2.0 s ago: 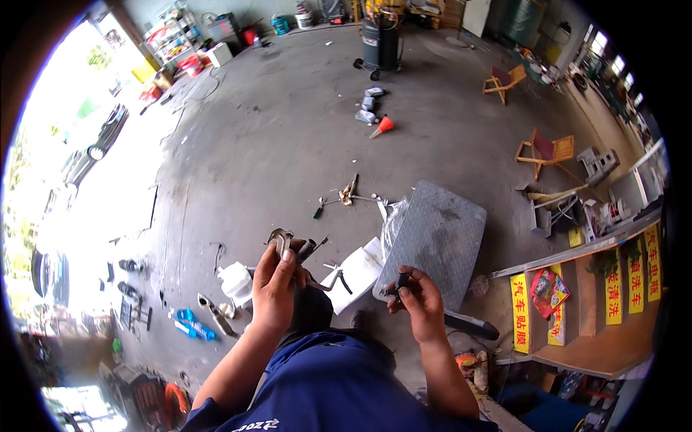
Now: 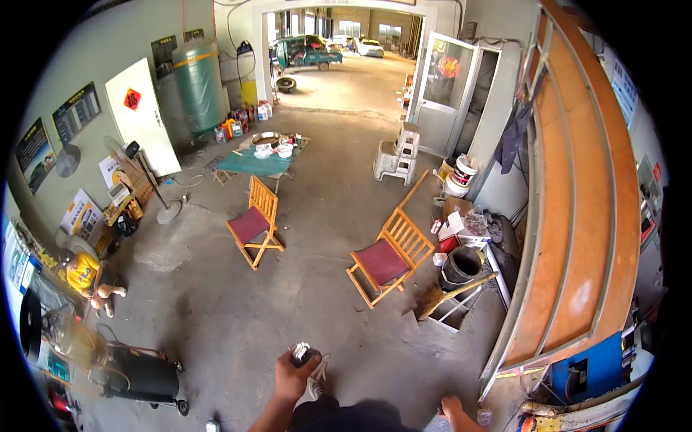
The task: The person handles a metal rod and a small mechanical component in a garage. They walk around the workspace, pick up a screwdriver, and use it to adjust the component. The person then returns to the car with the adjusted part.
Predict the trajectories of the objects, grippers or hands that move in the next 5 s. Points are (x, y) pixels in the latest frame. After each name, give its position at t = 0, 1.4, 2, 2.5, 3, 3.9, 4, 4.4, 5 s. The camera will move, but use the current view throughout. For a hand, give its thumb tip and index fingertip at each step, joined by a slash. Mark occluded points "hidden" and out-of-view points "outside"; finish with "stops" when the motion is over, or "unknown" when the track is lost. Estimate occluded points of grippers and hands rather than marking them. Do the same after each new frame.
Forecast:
bent metal rod with bracket: (302, 353) (332, 107) (324, 89) (320, 84) (304, 94) (293, 85) (292, 85) (288, 86) (282, 80)
small black plastic sensor: hidden hidden (374, 117) (360, 102) (351, 93) (329, 81) (327, 80) (319, 76) (312, 80)
left hand: (318, 358)/(314, 356) (336, 107)/(335, 107) (328, 90)/(324, 88) (322, 84)/(320, 83) (307, 93)/(303, 95) (295, 85)/(293, 86) (294, 85)/(291, 86) (290, 85)/(288, 86) (284, 80)/(284, 80)
right hand: (441, 397)/(439, 400) (384, 197)/(383, 200) (374, 115)/(373, 117) (355, 118)/(356, 120) (350, 92)/(351, 93) (331, 93)/(332, 94) (330, 89)/(330, 89) (319, 76)/(318, 77) (311, 80)/(311, 81)

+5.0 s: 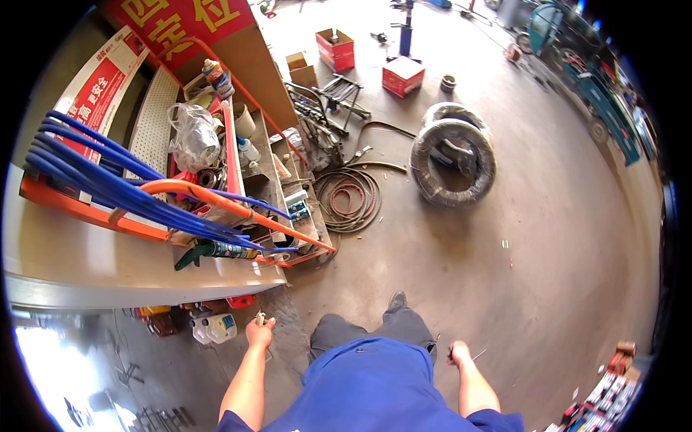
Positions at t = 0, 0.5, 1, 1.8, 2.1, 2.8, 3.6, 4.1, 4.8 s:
bent metal rod with bracket: (261, 319) (273, 328) (301, 344) (336, 332) (358, 291) (386, 273) (378, 269) (377, 268) (358, 239)
small black plastic sensor: (451, 353) (426, 215) (390, 205) (336, 192) hidden hidden hidden (328, 203) (375, 196)
left hand: (275, 318)/(269, 322) (284, 321)/(282, 329) (309, 332)/(307, 340) (345, 319)/(345, 328) (365, 284)/(361, 290) (392, 271)/(385, 271) (384, 267)/(378, 266) (382, 267)/(375, 266) (364, 236)/(358, 238)
right hand: (454, 340)/(448, 345) (422, 205)/(420, 211) (330, 179)/(331, 182) (337, 193)/(336, 197) (353, 204)/(353, 207) (322, 208)/(319, 205) (318, 211)/(315, 209) (322, 207)/(326, 206) (365, 202)/(363, 206)

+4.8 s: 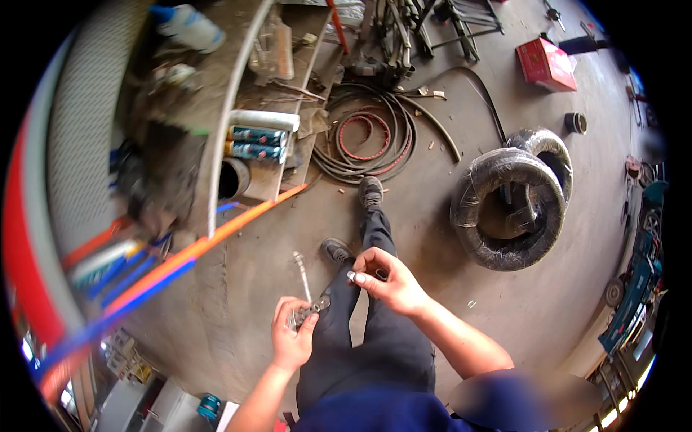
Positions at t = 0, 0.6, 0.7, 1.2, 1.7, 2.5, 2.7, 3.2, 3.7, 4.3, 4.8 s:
bent metal rod with bracket: (305, 313) outside outside outside outside outside outside outside (105, 415) (84, 393) (80, 386)
small black plastic sensor: (379, 274) outside outside outside outside outside outside outside (102, 410) (82, 389) (79, 384)
left hand: (316, 316)/(305, 309) outside outside outside outside outside outside outside (106, 416)/(105, 415) (84, 394)/(84, 393) (80, 387)/(80, 385)
right hand: (354, 278)/(350, 267) outside outside outside outside outside outside outside (104, 412)/(101, 409) (83, 391)/(84, 389) (78, 387)/(81, 382)

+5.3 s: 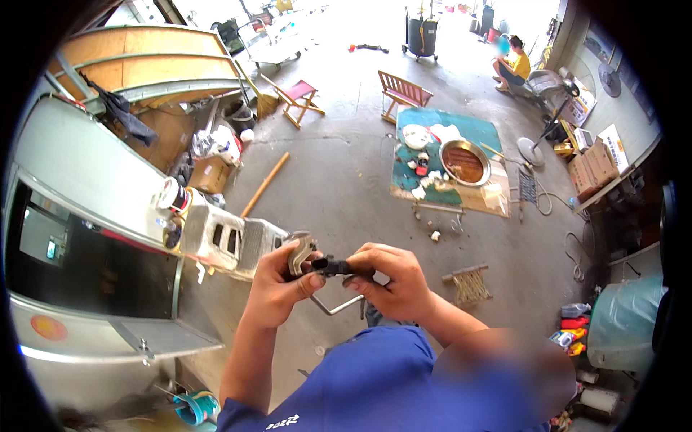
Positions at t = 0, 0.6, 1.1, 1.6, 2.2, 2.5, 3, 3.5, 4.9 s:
bent metal rod with bracket: (302, 255) (245, 75) (256, 15) (310, 26) (324, 16) (329, 10) outside outside outside
small black plastic sensor: (333, 266) (247, 82) (253, 17) (306, 26) (327, 14) (333, 8) outside outside outside
small black-handled screwdriver: hidden (295, 93) (308, 36) hidden hidden hidden hidden hidden hidden
left hand: (325, 281)/(320, 263) (244, 79)/(252, 82) (252, 11)/(273, 7) (308, 29)/(316, 33) (323, 15)/(324, 18) (330, 10)/(329, 12) outside/(330, 1) outside outside
right hand: (349, 290)/(346, 271) (281, 100)/(277, 85) (306, 41)/(305, 34) (307, 22)/(307, 17) (325, 13)/(328, 15) (330, 7)/(332, 10) outside/(333, 0) outside outside

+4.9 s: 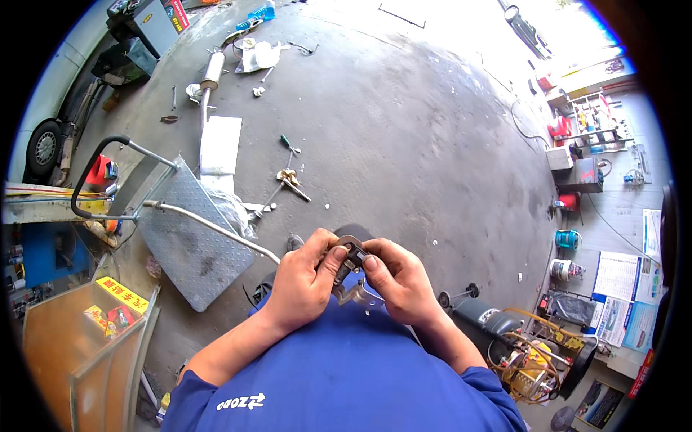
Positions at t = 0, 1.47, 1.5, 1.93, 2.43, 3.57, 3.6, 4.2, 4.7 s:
bent metal rod with bracket: (348, 265) outside outside outside outside hidden hidden hidden hidden
small black plastic sensor: (356, 256) outside outside outside outside hidden hidden hidden hidden
left hand: (344, 251)/(340, 255) outside outside outside outside unknown
right hand: (364, 261)/(358, 256) outside outside outside outside unknown

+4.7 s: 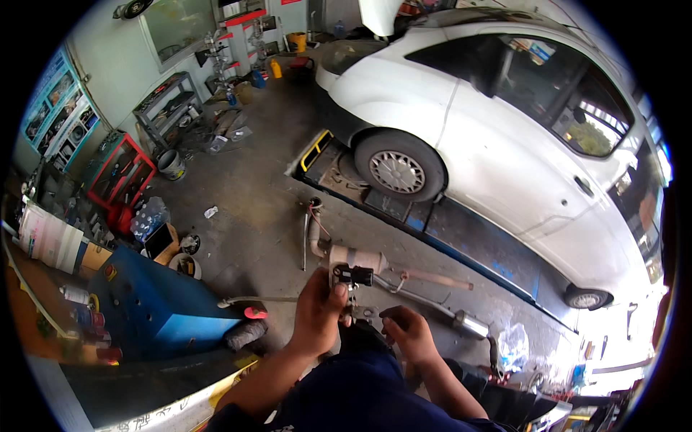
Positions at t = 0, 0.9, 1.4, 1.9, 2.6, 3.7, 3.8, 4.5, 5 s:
bent metal rod with bracket: (344, 289) (229, 97) (231, 76) (257, 41) (302, 20) (332, 11) (329, 10) (267, 16) (243, 27)
small black plastic sensor: (355, 275) (235, 91) (233, 73) (262, 39) (306, 20) (336, 11) (333, 9) (267, 13) (242, 26)
small black-handled screwdriver: hidden hidden hidden hidden hidden (360, 5) (337, 2) (271, 10) (244, 22)
left hand: (343, 283)/(346, 283) (232, 93)/(229, 96) (232, 73)/(230, 75) (259, 39)/(256, 41) (302, 20)/(303, 19) (333, 11)/(331, 11) (329, 10)/(327, 10) (268, 16)/(265, 16) (246, 26)/(240, 28)
right hand: (387, 320)/(383, 317) (277, 140)/(280, 143) (277, 121)/(281, 123) (289, 49)/(291, 52) (377, 15)/(381, 16) (359, 5)/(361, 4) (336, 3)/(338, 2) (268, 12)/(268, 10) (243, 24)/(243, 23)

